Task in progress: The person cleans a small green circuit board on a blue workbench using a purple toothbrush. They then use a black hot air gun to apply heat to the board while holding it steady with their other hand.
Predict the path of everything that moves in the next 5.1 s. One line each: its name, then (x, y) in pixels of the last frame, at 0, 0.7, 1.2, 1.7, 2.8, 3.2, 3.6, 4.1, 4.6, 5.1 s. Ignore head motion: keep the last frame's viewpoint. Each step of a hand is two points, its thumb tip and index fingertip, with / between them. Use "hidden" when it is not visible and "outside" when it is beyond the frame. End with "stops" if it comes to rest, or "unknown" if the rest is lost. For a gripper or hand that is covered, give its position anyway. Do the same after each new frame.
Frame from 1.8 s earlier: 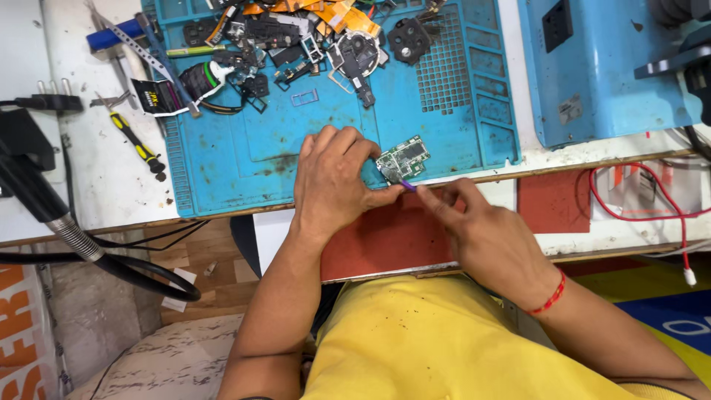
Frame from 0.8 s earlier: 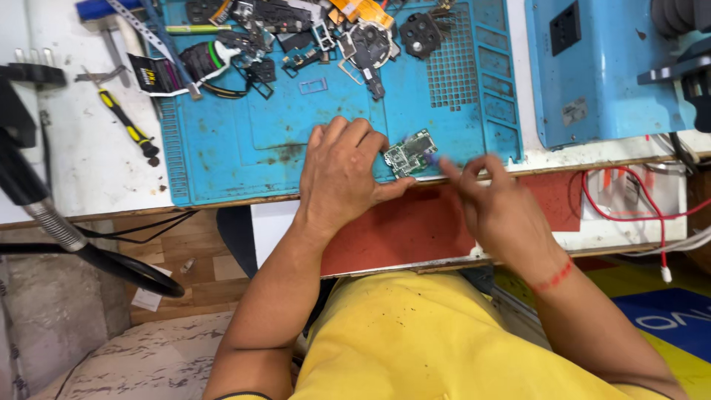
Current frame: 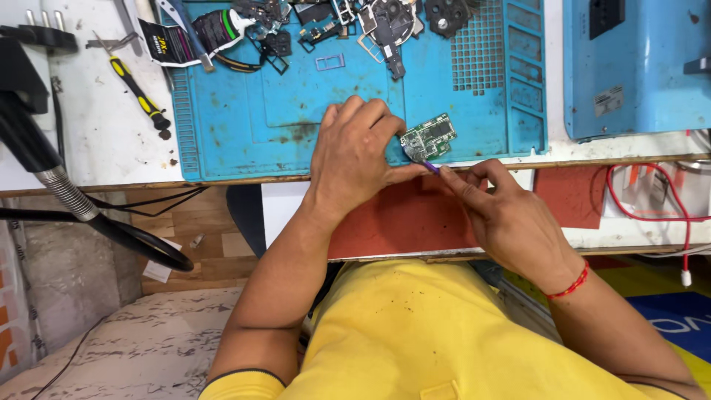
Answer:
purple toothbrush: (433, 169) (451, 148) (447, 155) (451, 145) (444, 153) (433, 169) (445, 144) (441, 161) (436, 165) (446, 154)
right hand: (470, 194)/(452, 160) (472, 181)/(455, 149) (477, 184)/(451, 155) (473, 175)/(452, 146) (489, 192)/(456, 154) (477, 201)/(440, 157) (486, 186)/(453, 149) (491, 190)/(447, 158) (488, 198)/(446, 161) (498, 177)/(455, 149)

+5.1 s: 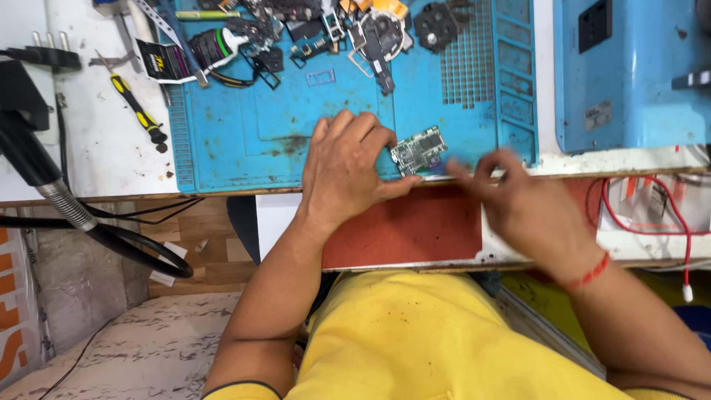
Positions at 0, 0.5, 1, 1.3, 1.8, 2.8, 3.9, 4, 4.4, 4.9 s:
small green circuit board: (419, 151) (417, 153) (416, 155) (418, 154) (420, 150) (414, 155) (400, 150) (403, 149) (398, 147) (404, 146)
purple toothbrush: (442, 168) (462, 145) (451, 147) (430, 178) (426, 168) (451, 161) (444, 152) (428, 169) (431, 169) (409, 176)
left hand: (410, 185)/(386, 150) (411, 184)/(388, 151) (413, 187)/(386, 152) (411, 186)/(389, 145) (410, 182)/(388, 136) (408, 187)/(383, 154) (392, 177)/(379, 147) (393, 176)/(377, 146) (403, 169)/(375, 143) (401, 172)/(378, 141)
right hand: (493, 191)/(451, 163) (492, 181)/(467, 149) (489, 184)/(461, 153) (466, 201)/(438, 169) (466, 201)/(440, 168) (494, 205)/(467, 168) (474, 191)/(449, 152) (471, 207)/(437, 163) (476, 218)/(449, 166) (453, 201)/(417, 163)

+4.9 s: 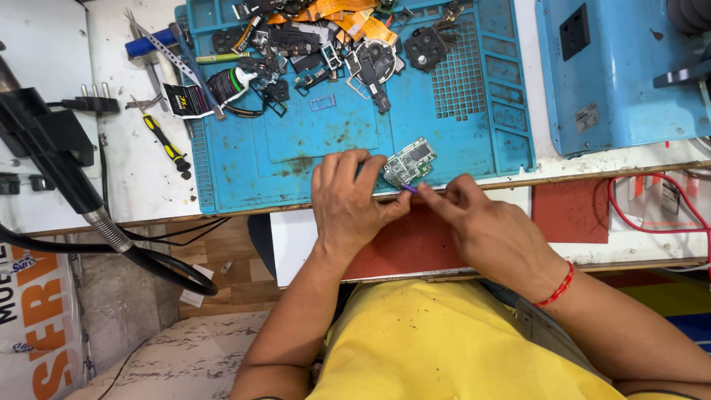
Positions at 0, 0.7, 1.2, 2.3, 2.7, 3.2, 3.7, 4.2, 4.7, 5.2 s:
small green circuit board: (409, 161) (412, 162) (413, 160) (409, 160) (406, 157) (389, 159) stops
purple toothbrush: (413, 190) (421, 190) (433, 184) (433, 165) (433, 159) (480, 90) (480, 92) (494, 96) stops
black hot air gun: (56, 159) (56, 159) (56, 159) (56, 159) (56, 159) (56, 159) (51, 183) (314, 218) (266, 186) (267, 164)
left hand: (406, 187)/(381, 159) (406, 190)/(383, 158) (407, 187)/(382, 158) (408, 188)/(382, 159) (406, 188)/(379, 160) (305, 166)/(252, 128) (45, 196)/(66, 166) (280, 226)/(284, 206) (306, 145)/(331, 132) (294, 138)/(317, 138)
right hand: (459, 212)/(420, 177) (460, 216)/(422, 175) (465, 207)/(438, 174) (472, 196)/(441, 165) (462, 191)/(435, 164) (474, 143)/(475, 112) (473, 144)/(480, 122) (445, 183)/(444, 108) (404, 162)/(408, 101) (418, 157)/(401, 124)

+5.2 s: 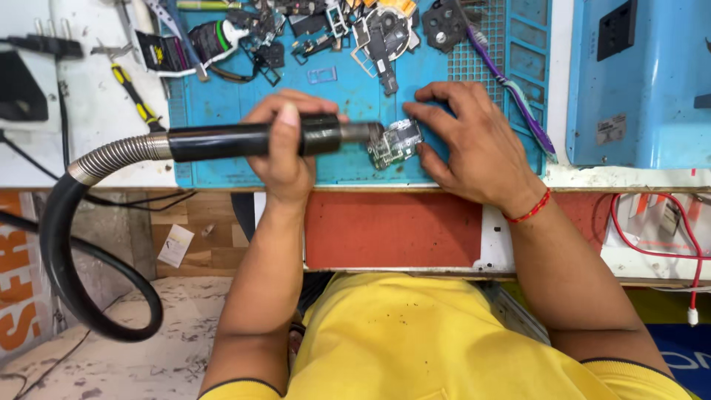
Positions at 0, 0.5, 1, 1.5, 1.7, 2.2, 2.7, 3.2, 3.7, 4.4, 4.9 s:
black hot air gun: (256, 140) (265, 145) (271, 153) (283, 164) (287, 168) (294, 172) (282, 170) (271, 183) (267, 186) (264, 176) (264, 186)
left hand: (290, 112)/(316, 114) (308, 117)/(327, 114) (315, 115)/(333, 114) (317, 119)/(335, 118) (324, 124)/(340, 121) (331, 129)/(345, 122) (325, 122)/(339, 120) (314, 135)/(328, 133) (306, 132)/(321, 128) (309, 136)/(326, 131) (310, 138)/(328, 132)
right hand: (423, 147)/(410, 108) (423, 138)/(411, 106) (424, 144)/(418, 110) (426, 146)/(422, 113) (426, 147)/(422, 114) (427, 146)/(424, 114) (426, 150)/(417, 117) (416, 152)/(411, 127) (419, 150)/(417, 126) (419, 141)/(414, 113) (418, 147)/(410, 116)

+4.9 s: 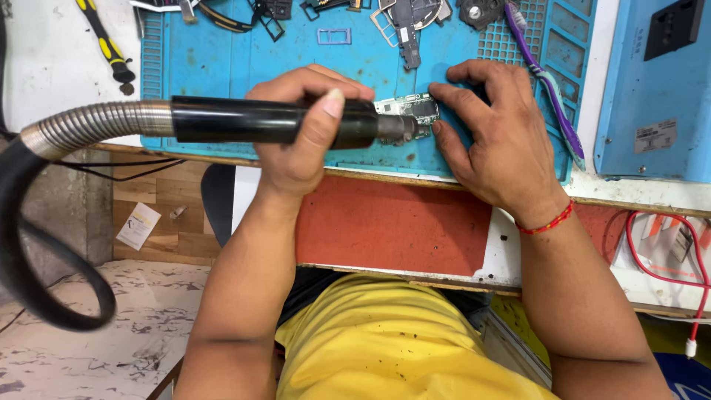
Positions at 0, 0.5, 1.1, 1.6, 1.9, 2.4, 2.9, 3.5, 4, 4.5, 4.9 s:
black hot air gun: (273, 122) (282, 124) (285, 121) (279, 117) (285, 119) (288, 128) (283, 123) (281, 116) (299, 129) (289, 127) (272, 123)
left hand: (328, 88)/(347, 89) (337, 91)/(353, 92) (340, 85)/(356, 81) (336, 87)/(353, 84) (339, 87)/(353, 84) (347, 95)/(359, 84) (337, 89)/(350, 82) (341, 85)/(351, 78) (355, 98)/(364, 90) (347, 89)/(359, 87) (343, 84)/(353, 83)

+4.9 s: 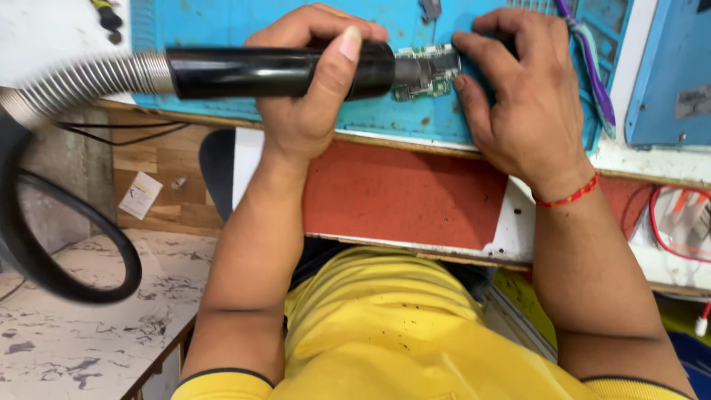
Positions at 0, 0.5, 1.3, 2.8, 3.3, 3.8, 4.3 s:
black hot air gun: (280, 72) (303, 79) (309, 82) (297, 77) (287, 67) (302, 76) (304, 75)
left hand: (360, 26)/(370, 27) (369, 41)/(379, 35) (374, 42)/(384, 40) (362, 40)/(373, 39) (355, 29)/(368, 30) (363, 35)/(373, 31) (368, 37)/(378, 33)

